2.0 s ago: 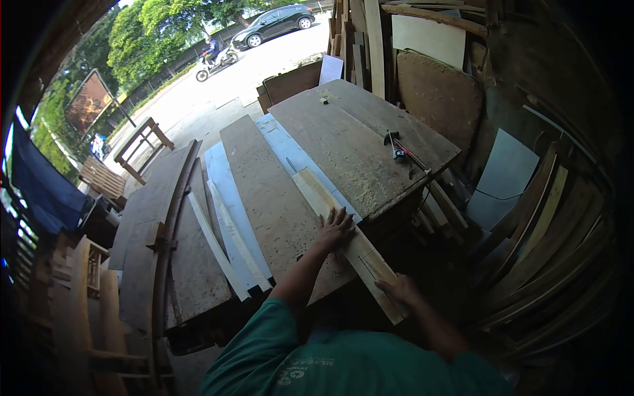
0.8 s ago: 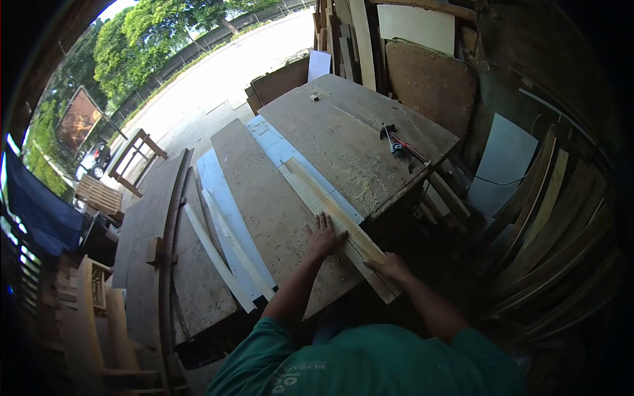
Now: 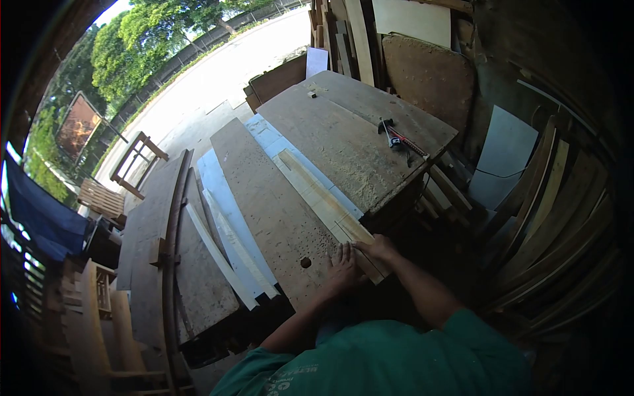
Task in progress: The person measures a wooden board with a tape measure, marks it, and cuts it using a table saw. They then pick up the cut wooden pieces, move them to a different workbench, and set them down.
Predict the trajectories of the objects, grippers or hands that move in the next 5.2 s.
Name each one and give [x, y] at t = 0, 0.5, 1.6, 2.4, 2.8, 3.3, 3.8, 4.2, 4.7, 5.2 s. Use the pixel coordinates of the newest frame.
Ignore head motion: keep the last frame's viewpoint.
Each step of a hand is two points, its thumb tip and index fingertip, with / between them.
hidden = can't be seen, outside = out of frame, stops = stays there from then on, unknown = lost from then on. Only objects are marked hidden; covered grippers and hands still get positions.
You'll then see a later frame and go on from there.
wide wooden board: [327, 208] [321, 199] [316, 190] [311, 183] [308, 178] [303, 171] [297, 165] [293, 161] [300, 156] [321, 152]
left hand: [368, 278]/[349, 246] [374, 272]/[350, 242] [361, 254]/[338, 227] [350, 243]/[330, 218] [346, 236]/[325, 213] [338, 226]/[318, 205] [329, 219]/[311, 196] [326, 214]/[307, 192] [322, 200]/[300, 186] [309, 188]/[292, 179]
right hand: [353, 245]/[372, 242] [344, 235]/[365, 234] [362, 244]/[351, 237] [351, 236]/[341, 228] [346, 230]/[336, 222] [337, 224]/[329, 215] [329, 213]/[322, 207] [325, 207]/[317, 201] [341, 193]/[330, 185] [367, 197]/[355, 187]

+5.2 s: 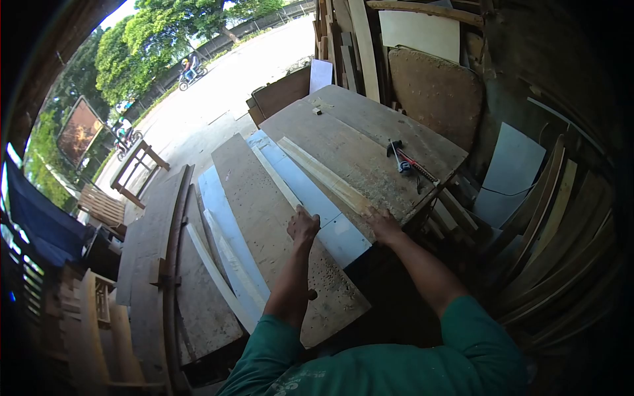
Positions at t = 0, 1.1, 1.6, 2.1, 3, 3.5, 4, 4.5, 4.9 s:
narrow pale wooden strip: [278, 181] [236, 179] [216, 253] [212, 263] [212, 274] [216, 285] [221, 293] [222, 295] [219, 297]
narrow pale wooden strip: [217, 280] [217, 280] [217, 280] [217, 280] [226, 269] [230, 278] [235, 287] stops
narrow pale wooden strip: [233, 266] [233, 266] [233, 266] [233, 266] [228, 268] [230, 276] [236, 286] [235, 286] [231, 289]
left hand: [316, 218]/[297, 207] [252, 237]/[254, 232] [250, 282]/[247, 288] [249, 303]/[243, 309] [265, 310]/[234, 306] [264, 316]/[235, 314] [295, 355]/[261, 331] [285, 349]/[257, 327] [282, 346]/[252, 326]
right hand: [376, 227]/[363, 216] [438, 225]/[443, 226] [422, 209]/[428, 208] [431, 235]/[435, 237] [430, 280]/[429, 290] [424, 288]/[427, 294] [417, 295]/[422, 297] [416, 297]/[421, 300] [414, 299]/[419, 304]

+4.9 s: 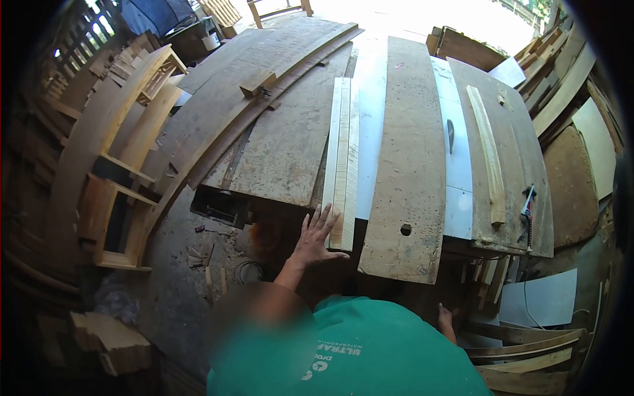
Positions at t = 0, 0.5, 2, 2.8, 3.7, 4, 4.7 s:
narrow pale wooden strip: [332, 158] [332, 155] [333, 153] [322, 255] outside outside outside
narrow pale wooden strip: [342, 160] [341, 156] [344, 155] [349, 276] outside outside outside
narrow pale wooden strip: [352, 162] [353, 156] [351, 157] [337, 258] outside outside outside
left hand: [345, 252]/[338, 212] [361, 202]/[336, 177] [360, 181]/[330, 161] [345, 300]/[318, 278] outside outside outside
right hand: [440, 304]/[436, 310] [440, 301]/[437, 308] [448, 309]/[449, 311] [448, 268]/[448, 266] [336, 323]/[340, 320] [284, 338]/[289, 332] outside

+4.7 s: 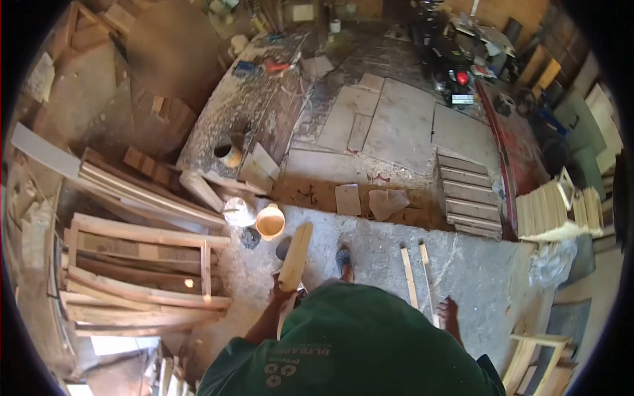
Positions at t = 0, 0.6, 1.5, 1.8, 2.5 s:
narrow pale wooden strip: [287, 269] [270, 169] [235, 110] stops
narrow pale wooden strip: [292, 270] [274, 167] [236, 108] stops
narrow pale wooden strip: [296, 272] [278, 167] [236, 106] stops
left hand: [297, 289]/[280, 277] [283, 172]/[268, 176] [239, 105]/[233, 114] [245, 106]/[235, 113] [243, 102]/[235, 109]
right hand: [443, 298]/[437, 302] [452, 202]/[452, 206] [313, 82]/[313, 84] [278, 61]/[275, 54] [270, 68]/[259, 65]

